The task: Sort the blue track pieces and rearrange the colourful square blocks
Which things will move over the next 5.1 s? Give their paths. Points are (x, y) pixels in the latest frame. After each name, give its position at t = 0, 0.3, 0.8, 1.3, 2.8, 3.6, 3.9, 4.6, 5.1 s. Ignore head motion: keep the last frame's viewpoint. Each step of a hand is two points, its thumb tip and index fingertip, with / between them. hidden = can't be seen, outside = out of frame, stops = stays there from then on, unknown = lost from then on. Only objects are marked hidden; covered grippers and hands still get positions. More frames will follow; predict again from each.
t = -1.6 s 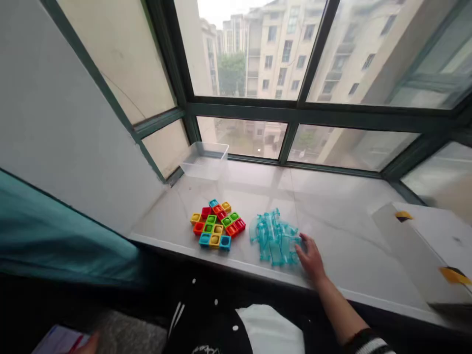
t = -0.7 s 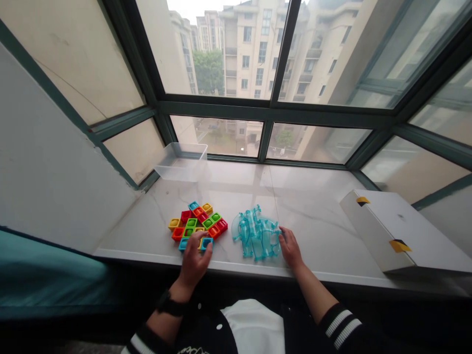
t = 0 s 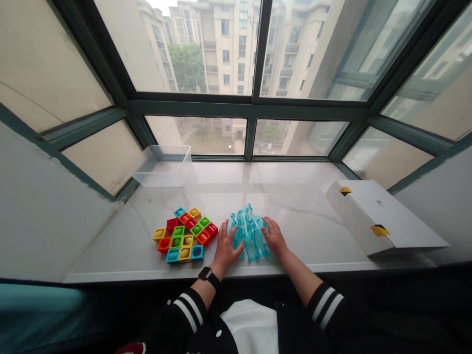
straight blue track piece: hidden hidden hidden hidden (259, 214) (282, 217) (281, 212) (274, 214) (273, 214)
left hand: (240, 242)/(238, 227) (239, 243)/(236, 227) (238, 243)/(237, 229) (238, 242)/(237, 228) (237, 240)/(235, 229) (247, 245)/(248, 230) (264, 254)/(269, 238) (264, 256)/(263, 246) (257, 255)/(258, 246)
right hand: (263, 228)/(261, 219) (261, 228)/(259, 220) (253, 212)/(246, 207) (261, 214)/(257, 209) (270, 223)/(270, 222) (286, 235)/(284, 232) (287, 225)/(283, 221) (280, 225)/(275, 222) (278, 226)/(274, 223)

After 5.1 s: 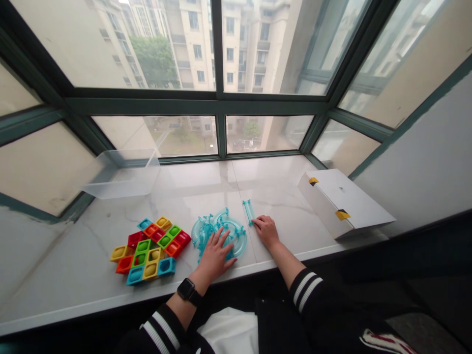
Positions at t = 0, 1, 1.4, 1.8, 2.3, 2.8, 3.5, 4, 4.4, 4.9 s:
curved blue track piece: (241, 245) (241, 245) (232, 240) (235, 235) (238, 236) (243, 225) (255, 218) (269, 206) stops
left hand: (234, 258)/(234, 248) (238, 258)/(239, 243) (230, 247)/(229, 234) (233, 250)/(233, 236) (235, 252)/(235, 237) (240, 235)/(240, 238) (255, 241)/(255, 227) (267, 226)/(266, 219) (264, 228)/(263, 221) (250, 225)/(249, 217)
right hand: (255, 223)/(251, 221) (255, 224)/(255, 215) (263, 222)/(265, 213) (236, 241)/(232, 244) (241, 242)/(242, 250) (245, 248)/(244, 234) (261, 235)/(257, 233) (273, 221)/(268, 217) (270, 219)/(265, 217) (269, 220)/(265, 217)

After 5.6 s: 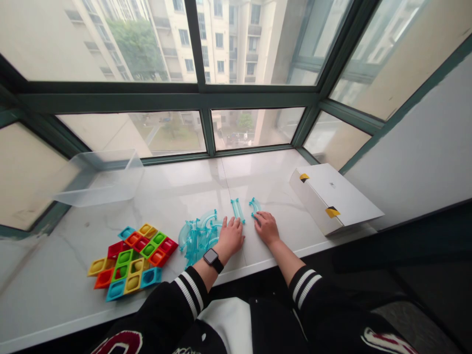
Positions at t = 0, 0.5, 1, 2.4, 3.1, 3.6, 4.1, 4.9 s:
left hand: (244, 236)/(245, 224) (242, 235)/(244, 223) (242, 235)/(243, 224) (188, 254)/(188, 242) (195, 270)/(200, 255) (198, 269)/(200, 254) (197, 269)/(200, 254) (195, 260)/(199, 250)
right hand: (257, 221)/(252, 215) (254, 222)/(249, 215) (253, 222)/(250, 216) (257, 221)/(256, 213) (206, 268)/(199, 256) (209, 265)/(202, 259) (209, 264)/(201, 257) (208, 268)/(205, 250)

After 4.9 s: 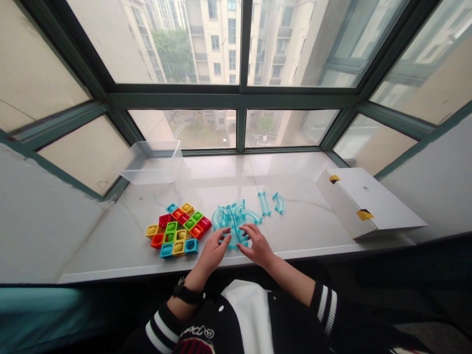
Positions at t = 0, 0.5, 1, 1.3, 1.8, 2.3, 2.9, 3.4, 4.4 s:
wavy blue track piece: (235, 227) (235, 230) (263, 207) (299, 200) (295, 201) stops
curved blue track piece: (252, 215) (252, 215) (252, 215) (252, 215) (252, 215) (252, 215) (252, 215) (252, 215) (240, 231)
left hand: (231, 235)/(232, 229) (224, 227)/(226, 223) (224, 231)/(224, 225) (225, 232)/(224, 227) (225, 231)/(223, 227) (226, 231)/(225, 227) (227, 232)/(226, 228) (225, 232)/(223, 227) (226, 236)/(225, 231)
right hand: (240, 244)/(238, 229) (243, 243)/(241, 227) (272, 223)/(274, 213) (301, 212)/(306, 209) (296, 211)/(300, 208) (296, 212)/(300, 208) (295, 211)/(301, 207) (283, 223)/(282, 219) (252, 232)/(250, 222)

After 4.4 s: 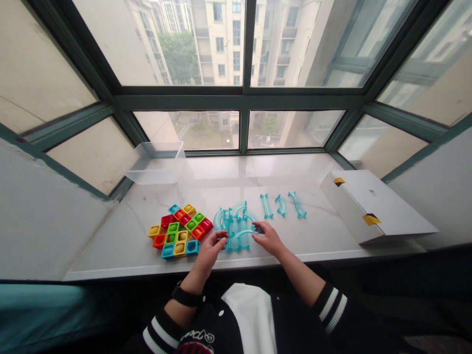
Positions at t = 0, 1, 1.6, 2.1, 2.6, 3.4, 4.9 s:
curved blue track piece: (242, 233) (237, 230) (240, 236) (253, 222) (270, 211) (280, 203) (280, 203)
left hand: (227, 238)/(227, 233) (230, 237)/(224, 227) (229, 234)/(224, 219) (251, 245)/(250, 229) (270, 233)/(269, 220) (288, 213)/(281, 204) (287, 215)/(279, 205)
right hand: (254, 235)/(252, 224) (249, 239)/(249, 227) (253, 246)/(251, 245) (260, 234)/(258, 234) (277, 225)/(275, 225) (286, 212)/(283, 210) (286, 214)/(282, 209)

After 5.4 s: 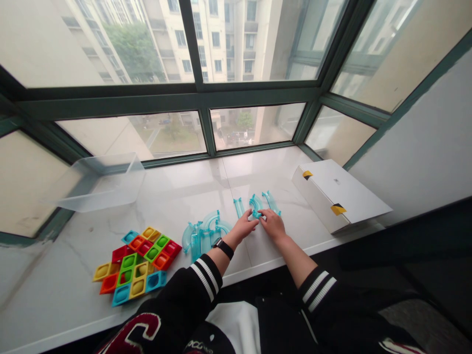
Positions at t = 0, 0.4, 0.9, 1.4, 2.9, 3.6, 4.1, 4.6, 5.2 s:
straight blue track piece: hidden hidden (216, 249) (216, 249) (210, 248) (211, 245) (210, 244) (213, 245) (222, 225)
left hand: (261, 220)/(254, 208) (250, 214)/(244, 201) (176, 231)/(176, 219) (168, 279)/(171, 265) (197, 271)/(197, 253) (205, 272)/(202, 252) (208, 270)/(206, 254) (204, 264)/(206, 257) (224, 243)/(224, 235)
right hand: (262, 217)/(257, 213) (263, 220)/(258, 211) (252, 235)/(246, 230) (214, 263)/(207, 257) (207, 264)/(206, 264) (211, 264)/(209, 266) (211, 268)/(207, 269) (212, 271)/(212, 264) (232, 247)/(226, 245)

